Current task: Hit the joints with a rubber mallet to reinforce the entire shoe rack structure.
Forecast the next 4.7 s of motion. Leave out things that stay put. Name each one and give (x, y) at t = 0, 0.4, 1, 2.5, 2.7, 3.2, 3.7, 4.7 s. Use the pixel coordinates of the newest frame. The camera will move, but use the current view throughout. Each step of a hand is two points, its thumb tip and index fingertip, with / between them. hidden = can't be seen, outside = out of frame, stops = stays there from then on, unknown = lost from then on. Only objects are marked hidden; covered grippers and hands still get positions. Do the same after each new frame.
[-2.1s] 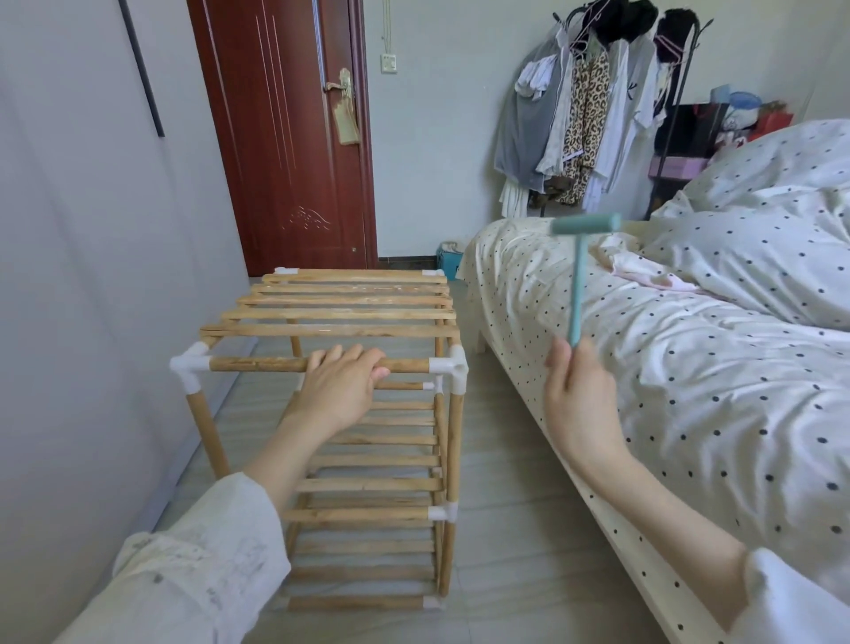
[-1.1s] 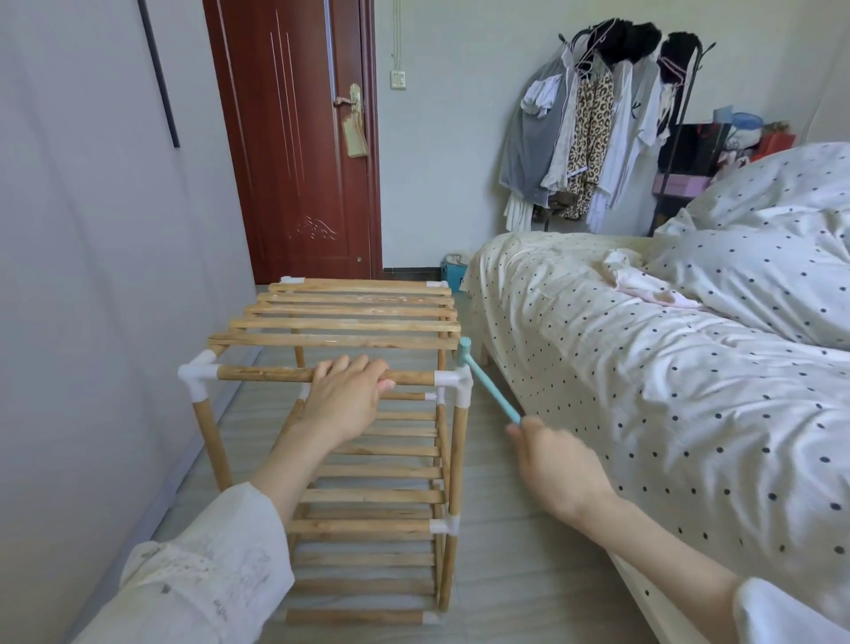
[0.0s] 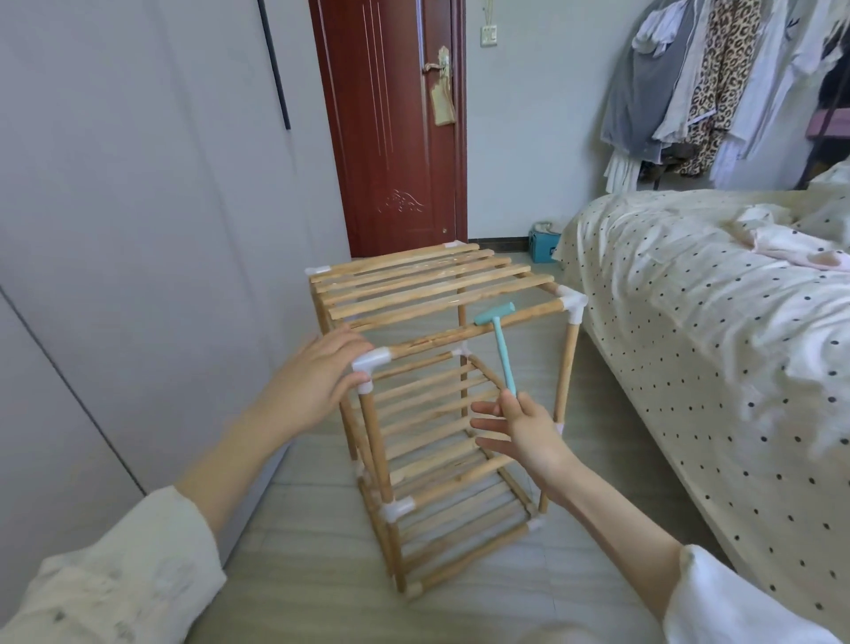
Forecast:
wooden shoe rack with white joints: (441, 398) (440, 401) (448, 404) (458, 408) (456, 407) (453, 404) (456, 395) (472, 399)
small teal mallet: (503, 351) (544, 389) (604, 403) (671, 515) (642, 498) (581, 480) (581, 433) (599, 524)
left hand: (372, 374)/(372, 349) (513, 370)/(499, 343) (460, 470)/(458, 432) (446, 498)/(446, 462) (444, 497)/(444, 460) (374, 491)/(395, 497) (369, 485)/(396, 449) (467, 481)/(459, 483)
right hand: (502, 389)/(489, 407) (539, 426)/(525, 439) (594, 441)/(573, 447) (625, 540)/(612, 530) (610, 529)/(599, 527) (570, 501)/(551, 503) (547, 445)/(537, 434) (619, 555)/(606, 561)

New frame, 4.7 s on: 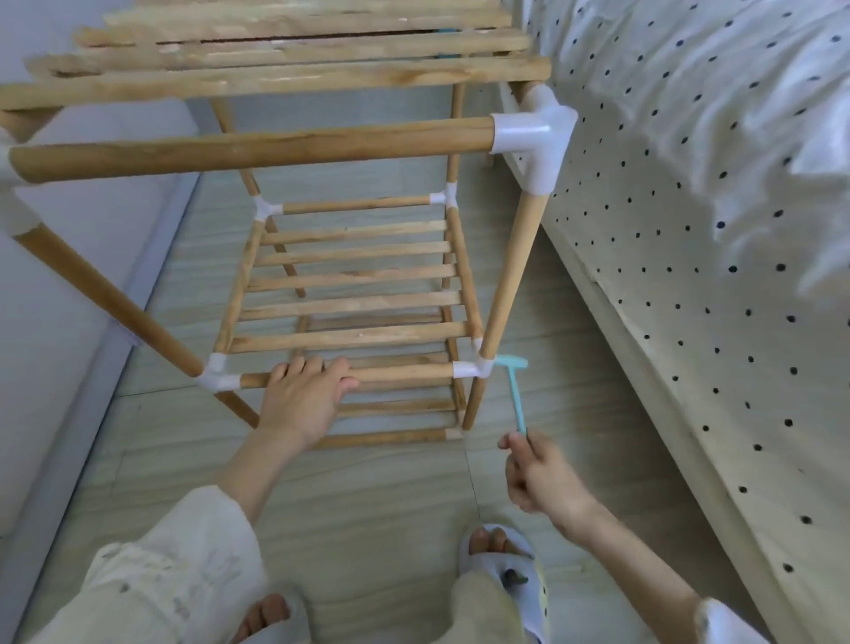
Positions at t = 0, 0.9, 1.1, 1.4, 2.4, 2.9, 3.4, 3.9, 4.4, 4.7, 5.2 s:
wooden shoe rack with white joints: (348, 259) (350, 263) (349, 263) (350, 267) (335, 270) (339, 268) (336, 271) (340, 266) (309, 276) (310, 274) (298, 269)
small teal mallet: (515, 394) (623, 379) (625, 387) (540, 357) (549, 312) (513, 320) (498, 317) (540, 332) (421, 395) (406, 390) (525, 324)
left hand: (352, 370)/(345, 371) (359, 368)/(346, 373) (362, 367)/(349, 372) (380, 364)/(363, 368) (406, 364)/(390, 366) (405, 363)/(389, 372) (404, 360)/(389, 371) (391, 387)/(385, 344) (293, 479)/(312, 479) (263, 413)/(265, 370) (379, 423)/(347, 406)
right hand: (537, 425)/(522, 435) (576, 410)/(569, 407) (565, 405)/(554, 399) (542, 398)/(525, 393) (525, 344)/(511, 340) (497, 352)/(481, 349) (502, 347)/(489, 344) (515, 349)/(496, 352) (412, 405)/(399, 418) (397, 387)/(384, 402) (511, 363)/(488, 368)

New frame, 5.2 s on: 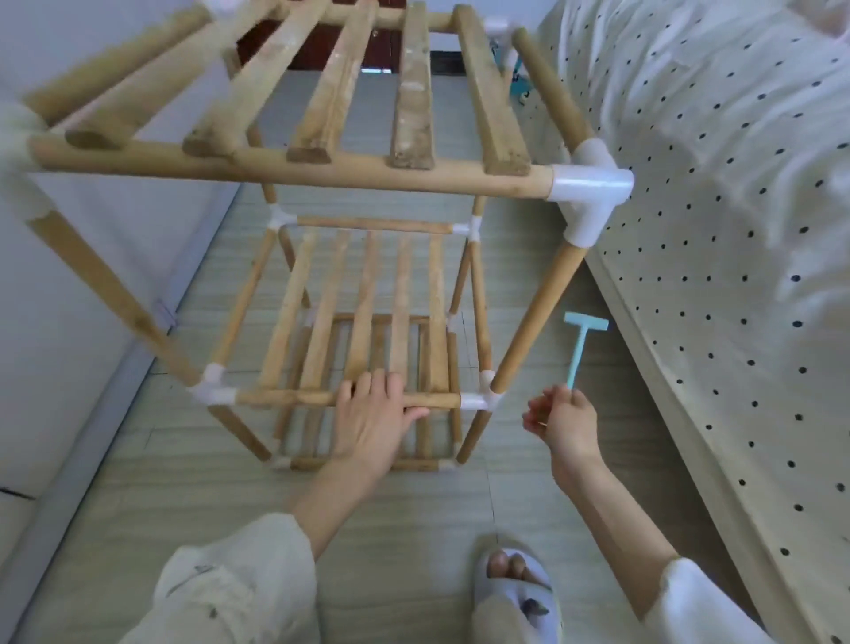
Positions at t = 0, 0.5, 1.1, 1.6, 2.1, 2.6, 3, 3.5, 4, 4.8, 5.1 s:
wooden shoe rack with white joints: (359, 272) (353, 281) (355, 281) (353, 281) (352, 282) (367, 264) (368, 264) (372, 267) (362, 264) (343, 269) (326, 270)
small teal mallet: (578, 352) (514, 400) (515, 413) (507, 400) (583, 421) (631, 366) (574, 333) (562, 310) (534, 368) (455, 368) (550, 357)
left hand: (419, 433)/(389, 412) (403, 405)/(390, 372) (408, 396)/(393, 357) (409, 392)/(399, 349) (298, 433)/(272, 419) (382, 410)/(394, 361) (394, 395)/(399, 356) (393, 402)/(407, 351) (410, 427)/(436, 401) (299, 434)/(301, 407) (420, 404)/(391, 410)
right hand: (558, 390)/(536, 392) (530, 445)/(521, 455) (529, 454)/(522, 470) (529, 434)/(520, 453) (573, 450)/(565, 457) (612, 372)/(590, 372) (548, 339)/(528, 338) (521, 323)/(514, 319) (526, 375)/(514, 385) (445, 359)/(443, 374) (539, 393)/(520, 397)

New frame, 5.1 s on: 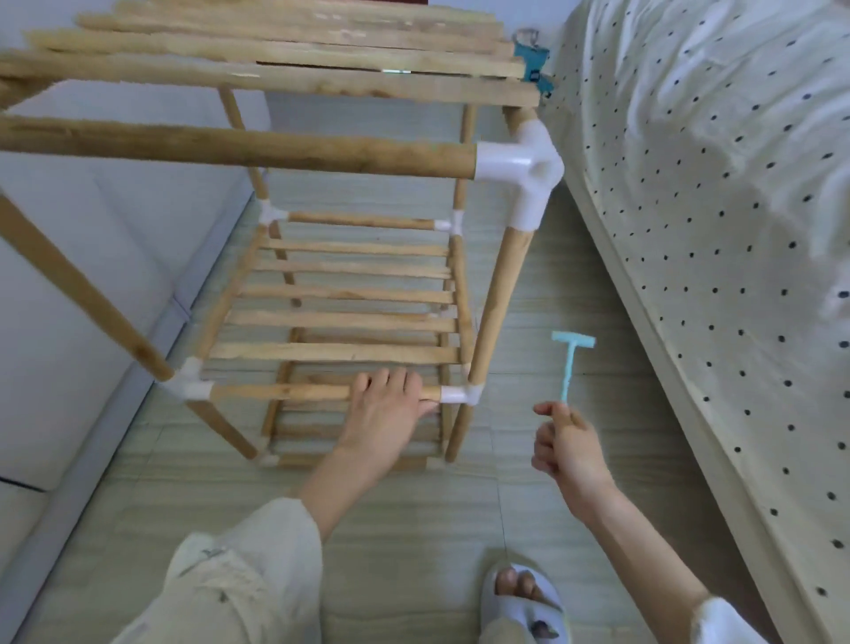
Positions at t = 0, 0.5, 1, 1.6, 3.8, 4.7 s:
wooden shoe rack with white joints: (339, 272) (336, 277) (337, 281) (337, 282) (290, 295) (273, 307)
small teal mallet: (568, 369) (569, 374) (511, 400) (528, 375) (533, 334) (504, 281)
left hand: (430, 413)/(401, 418) (371, 396)/(363, 387) (369, 388)/(363, 385) (375, 384)/(368, 380) (350, 382)/(342, 335) (357, 377)/(349, 333)
right hand: (555, 406)/(536, 410) (601, 402)/(587, 416) (538, 430)/(525, 439) (543, 404)/(533, 415) (483, 317)/(472, 317) (479, 289)/(463, 286)

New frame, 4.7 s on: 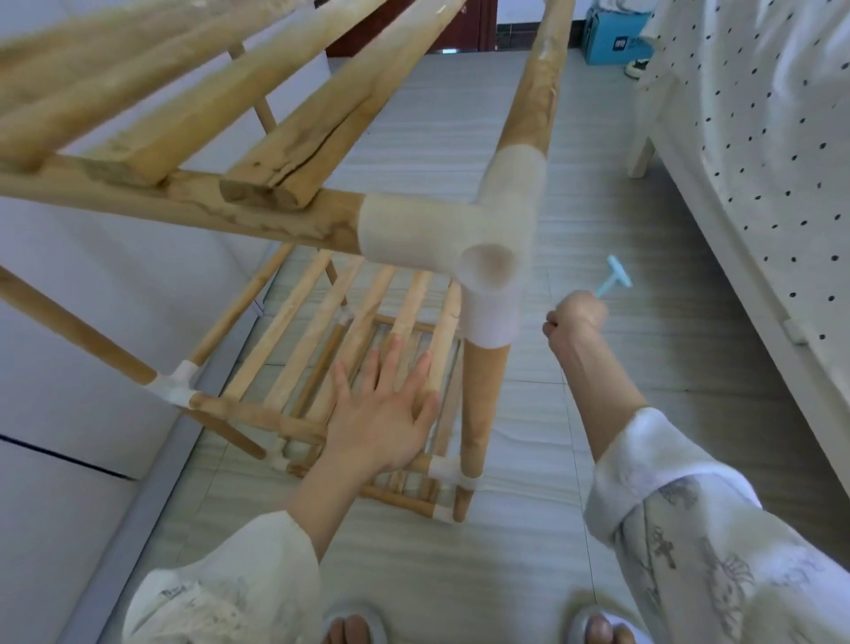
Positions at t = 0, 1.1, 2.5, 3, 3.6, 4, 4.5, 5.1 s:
wooden shoe rack with white joints: (348, 312) (366, 273) (427, 265) (460, 232) (461, 277) (459, 312) (464, 351) (465, 372)
small teal mallet: (607, 284) (598, 309) (644, 306) (691, 192) (650, 173) (612, 209) (734, 444) outside
left hand: (436, 393)/(427, 341) (349, 431)/(361, 384) (356, 331)/(380, 303) (399, 221)/(412, 187) (411, 211)/(414, 201) (413, 254)/(419, 227) (447, 427)/(436, 407) (440, 467)/(448, 418)
right hand: (573, 293)/(555, 289) (563, 338)/(563, 344) (608, 331)/(618, 343) (658, 226)/(657, 244) (639, 209)/(628, 230) (616, 229)/(603, 262) (765, 502)/(755, 541) outside

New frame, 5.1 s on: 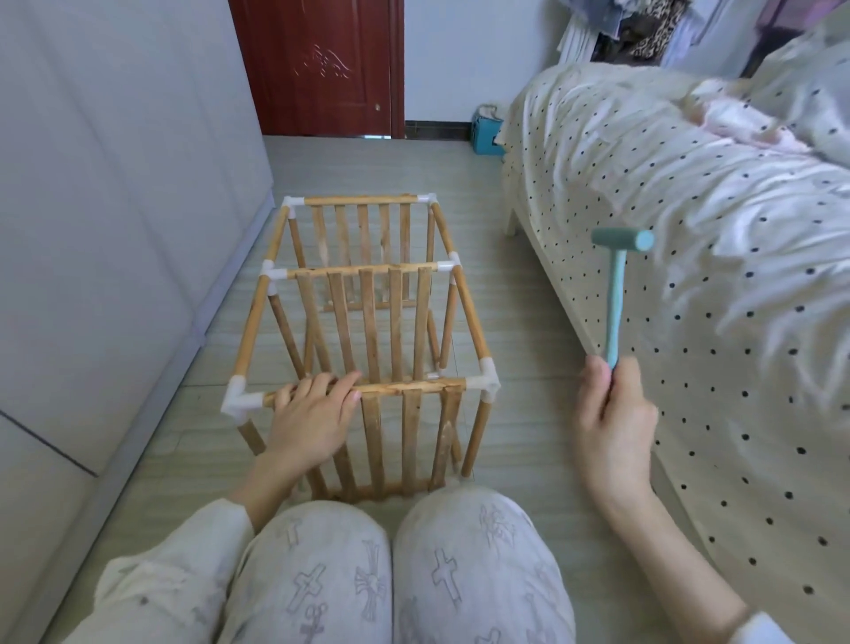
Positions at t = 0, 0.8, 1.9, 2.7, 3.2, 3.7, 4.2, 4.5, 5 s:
wooden shoe rack with white joints: (367, 332) (364, 335) (377, 319) (344, 334) (343, 335) (340, 286) (343, 288) (297, 319) (289, 320)
small teal mallet: (616, 292) (522, 366) (521, 313) (537, 369) (564, 327) (559, 146) (348, 64) (209, 141) (202, 207)
left hand: (353, 383)/(359, 364) (245, 415)/(243, 366) (415, 358)/(411, 354) (439, 358)/(426, 360) (436, 351)/(428, 367) (389, 235)/(398, 249) (214, 227)/(245, 268) (195, 333)/(218, 360) (211, 335)/(223, 350)
right hand: (585, 363)/(588, 394) (521, 407)/(511, 439) (521, 341)/(508, 364) (552, 398)/(552, 428) (553, 357)/(531, 373) (530, 186)/(512, 215) (365, 116)/(363, 159) (244, 176)/(271, 216) (250, 217)/(264, 245)

